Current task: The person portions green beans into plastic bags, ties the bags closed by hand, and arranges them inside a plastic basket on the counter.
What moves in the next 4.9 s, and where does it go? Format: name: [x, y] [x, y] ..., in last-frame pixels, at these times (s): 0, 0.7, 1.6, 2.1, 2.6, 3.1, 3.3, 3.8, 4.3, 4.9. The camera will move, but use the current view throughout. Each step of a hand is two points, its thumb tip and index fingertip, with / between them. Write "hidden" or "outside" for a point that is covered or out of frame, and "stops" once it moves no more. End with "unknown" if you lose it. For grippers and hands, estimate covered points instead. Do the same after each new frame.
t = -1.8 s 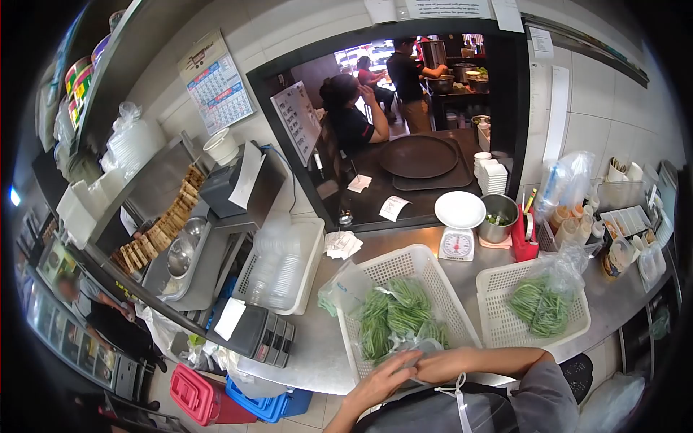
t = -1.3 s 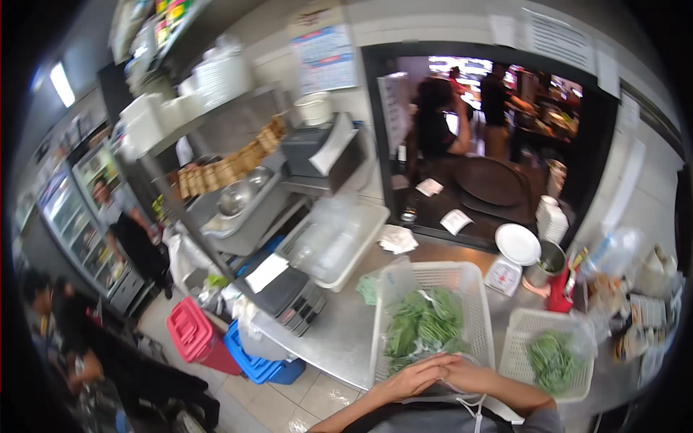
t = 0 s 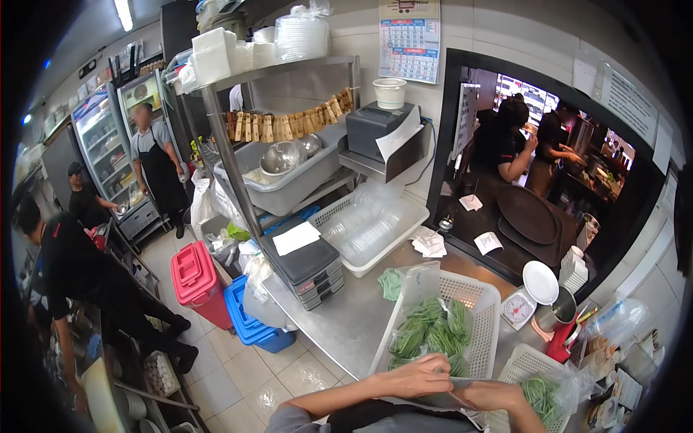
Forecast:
clear plastic bag of green beans: [442, 394] [438, 383] [431, 379] [433, 369] [451, 303] [480, 333] [473, 343] [425, 380] [422, 387] [418, 387]
left hand: [441, 389]/[449, 386] [444, 376]/[448, 364] [433, 376]/[449, 348] unknown
right hand: [457, 404]/[450, 399] [435, 383]/[431, 380] [431, 381]/[425, 369] [383, 379]/[384, 372] [451, 354]/[491, 316] [453, 349]/[501, 301] [457, 349]/[481, 302] [429, 357]/[452, 319] [459, 336]/[452, 356] [466, 331]/[460, 330]

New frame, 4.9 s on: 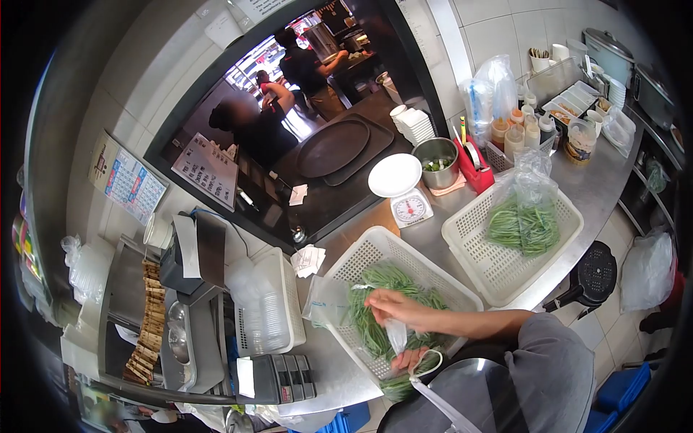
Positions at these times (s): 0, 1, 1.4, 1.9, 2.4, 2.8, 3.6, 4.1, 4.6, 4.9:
clear plastic bag of green beans: [401, 373] [364, 340] [293, 319] [372, 343] [406, 351] [410, 348] [388, 316] [378, 382] [400, 357] [411, 345]
left hand: [408, 351]/[415, 358] [364, 349]/[357, 343] [275, 300]/[273, 305] [354, 323]/[354, 321] [394, 337]/[395, 338] [398, 337]/[397, 337] [360, 340]/[350, 335] [367, 373]/[359, 365] [387, 335]/[382, 331] [401, 335]/[398, 328]
right hand: [372, 305]/[369, 308] [377, 332]/[397, 332] [353, 327]/[339, 329] [335, 320]/[335, 319] [376, 328]/[374, 334] [400, 327]/[383, 324] [372, 352]/[388, 361] [367, 349]/[370, 342] [392, 330]/[397, 330] [409, 323]/[414, 330]

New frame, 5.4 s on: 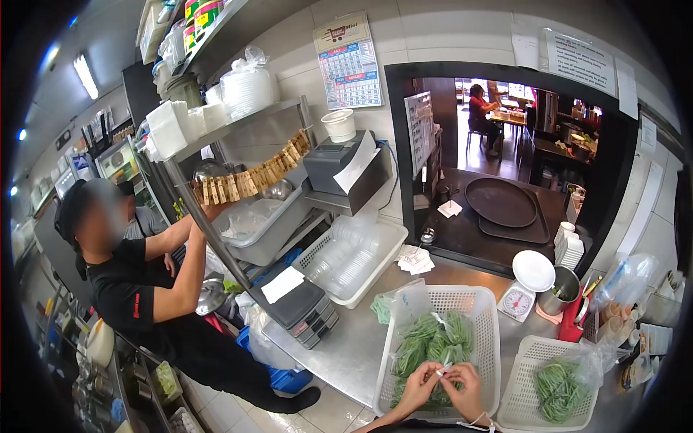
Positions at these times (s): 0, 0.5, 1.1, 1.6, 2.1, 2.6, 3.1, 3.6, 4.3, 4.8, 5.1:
clear plastic bag of green beans: [439, 390] [438, 389] [437, 383] [439, 386] [433, 384] [438, 386] [429, 346] [430, 338] stops
clear plastic bag of green beans: [565, 388] [565, 388] [565, 388] [565, 388] [565, 388] [565, 388] [565, 388] [572, 379] [448, 389] [435, 392] [435, 401]
left hand: [440, 372]/[442, 369] [443, 371]/[445, 368] [440, 376]/[443, 379] [448, 379]/[447, 378] [446, 376]/[446, 374] [449, 376]/[449, 379] [414, 342]/[418, 333] [416, 350]/[414, 331] [443, 372]/[450, 364] [441, 382]/[453, 377] [439, 387]/[450, 378]
right hand: [444, 379]/[448, 372] [443, 376]/[457, 370] [444, 379]/[457, 368] [452, 383]/[451, 380] [449, 382]/[455, 378] [459, 370]/[461, 368] [566, 356]/[591, 341] [590, 365]/[588, 369] [466, 381]/[471, 378] [456, 384]/[455, 383] [444, 391]/[442, 390]

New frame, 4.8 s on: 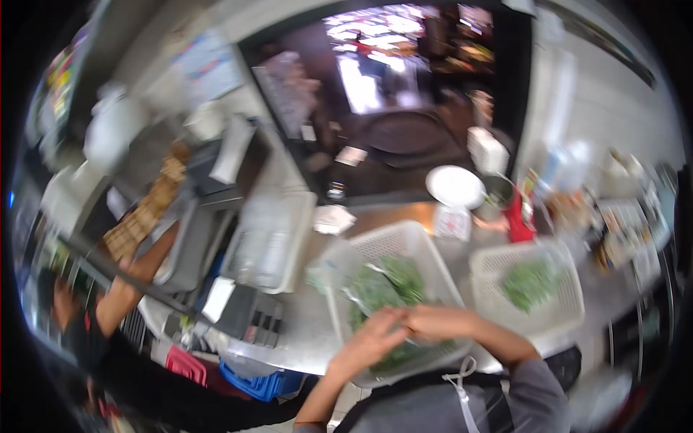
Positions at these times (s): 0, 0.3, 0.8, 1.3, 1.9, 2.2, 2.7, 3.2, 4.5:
clear plastic bag of green beans: [398, 349] [404, 357] [414, 347] [423, 344] [411, 350] [404, 355] [406, 343] [407, 343] [398, 334]
left hand: [397, 339]/[406, 329] [395, 345]/[402, 332] [399, 345]/[404, 335] [424, 371]/[426, 365] [441, 379]/[415, 377] [449, 378]/[427, 375] [442, 369]/[424, 363] [393, 332]/[382, 323] [375, 311]/[376, 308]
right hand: [413, 335]/[413, 334] [407, 345]/[404, 343] [410, 331]/[405, 325] [421, 369]/[411, 362] [433, 376]/[426, 373] [437, 379]/[429, 371] [419, 369]/[407, 358] [416, 329]/[425, 321] [412, 313]/[412, 307]

